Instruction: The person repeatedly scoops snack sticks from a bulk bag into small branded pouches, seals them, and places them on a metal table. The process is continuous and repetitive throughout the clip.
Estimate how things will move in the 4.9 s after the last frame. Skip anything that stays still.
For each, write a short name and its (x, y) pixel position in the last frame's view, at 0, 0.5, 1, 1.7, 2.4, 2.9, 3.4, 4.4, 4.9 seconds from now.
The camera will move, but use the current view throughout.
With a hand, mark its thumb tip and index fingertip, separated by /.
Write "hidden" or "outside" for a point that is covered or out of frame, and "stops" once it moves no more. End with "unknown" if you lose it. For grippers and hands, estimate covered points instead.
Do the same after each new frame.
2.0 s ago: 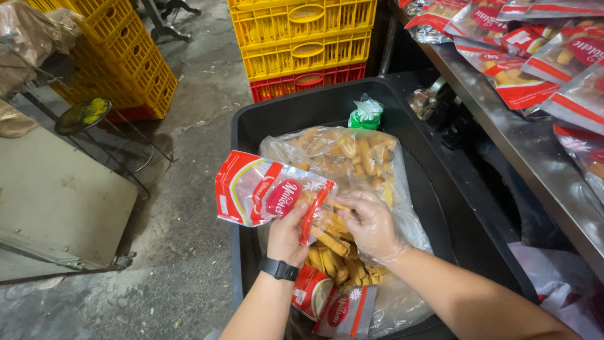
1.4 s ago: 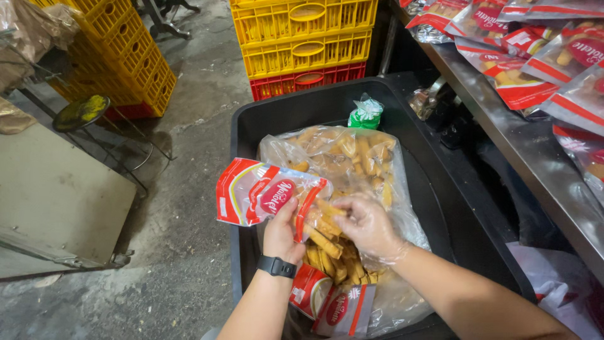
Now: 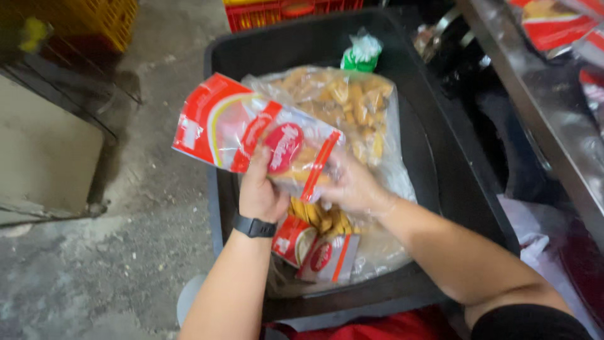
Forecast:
red and clear branded pouch: (257, 135) (257, 129) (201, 123) (217, 120) (242, 123) (247, 126) (255, 127) (377, 171) (350, 201)
bunch of golden snack sticks: (294, 165) (281, 161) (232, 146) (244, 140) (266, 140) (269, 138) (274, 142) (318, 193) (340, 219)
single golden snack stick: hidden hidden hidden (342, 132) (320, 141) (311, 144) hidden hidden hidden
left hand: (268, 149)/(282, 130) (267, 148)/(277, 130) (226, 141)/(229, 121) (235, 143)/(236, 121) (269, 156)/(254, 122) (266, 157)/(253, 129) (274, 155)/(261, 128) (303, 195)/(290, 179) (330, 223)/(335, 192)
right hand: (316, 190)/(311, 146) (312, 196)/(304, 149) (326, 185)/(321, 174) (368, 141)/(359, 129) (355, 145)/(346, 136) (337, 153)/(326, 147) (338, 147)/(321, 143) (367, 153)/(372, 155) (374, 158)/(372, 156)

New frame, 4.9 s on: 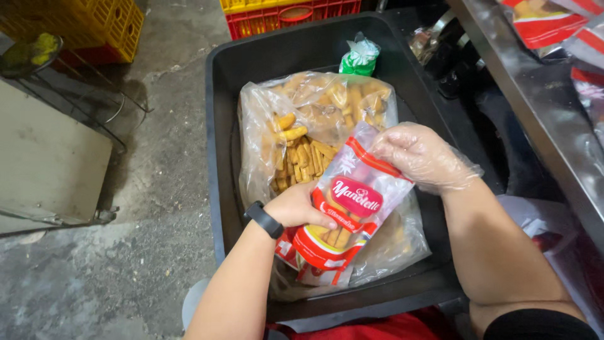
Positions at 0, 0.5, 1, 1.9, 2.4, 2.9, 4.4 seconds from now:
red and clear branded pouch: (351, 203) (331, 169) (329, 150) (335, 153) (326, 191) (319, 211) (326, 221)
bunch of golden snack sticks: (342, 222) (328, 194) (326, 171) (324, 175) (315, 201) (316, 220) (317, 230)
left hand: (332, 226)/(337, 194) (319, 187)/(324, 171) (325, 185)/(304, 159) (314, 186)/(307, 163) (308, 201)/(304, 184) (314, 217)/(312, 195) (319, 206)/(322, 196)
right hand: (374, 160)/(372, 158) (370, 139)/(372, 115) (332, 172)/(326, 164) (378, 126)/(384, 105) (355, 178)/(344, 175) (340, 197)/(324, 183) (340, 191)/(330, 185)

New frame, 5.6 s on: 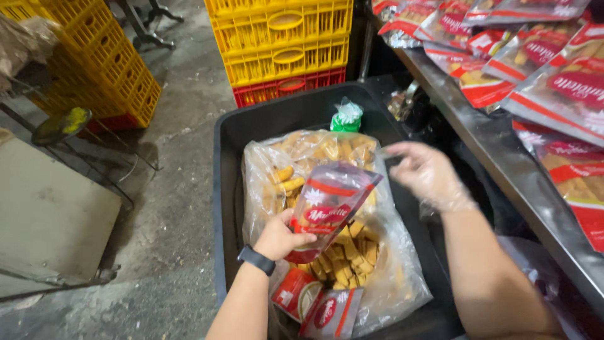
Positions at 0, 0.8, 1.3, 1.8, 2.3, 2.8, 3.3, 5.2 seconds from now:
red and clear branded pouch: (327, 210) (288, 236) (288, 235) (296, 251) (305, 251) (298, 252) (275, 262) hidden
left hand: (313, 239)/(310, 219) (283, 212)/(286, 208) (286, 211)/(294, 201) (292, 223)/(291, 217) (298, 223)/(298, 224) (292, 211)/(290, 220) (252, 225)/(248, 236) unknown
right hand: (392, 171)/(388, 147) (324, 230)/(323, 226) (310, 231)/(305, 225) (309, 235)/(308, 229) (312, 228)/(312, 224) (299, 223)/(304, 226) (303, 273)/(311, 280) (464, 248)/(457, 229)

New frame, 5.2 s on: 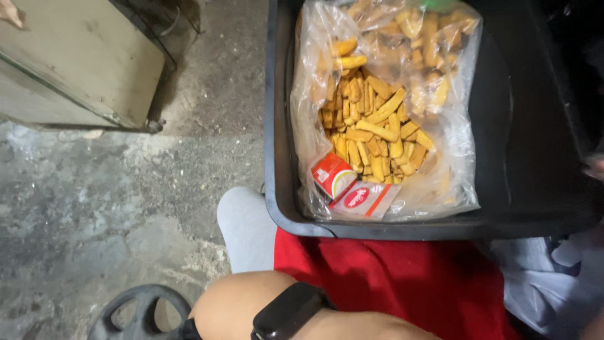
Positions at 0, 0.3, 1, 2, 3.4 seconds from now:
large clear bulk bag of snack sticks: (385, 109) (385, 109) (378, 123) (401, 126) (364, 131)
right hand: (520, 175)/(522, 155) (471, 139)/(469, 124) (431, 153)/(433, 152) (575, 70)/(593, 60) (358, 182)/(357, 139)

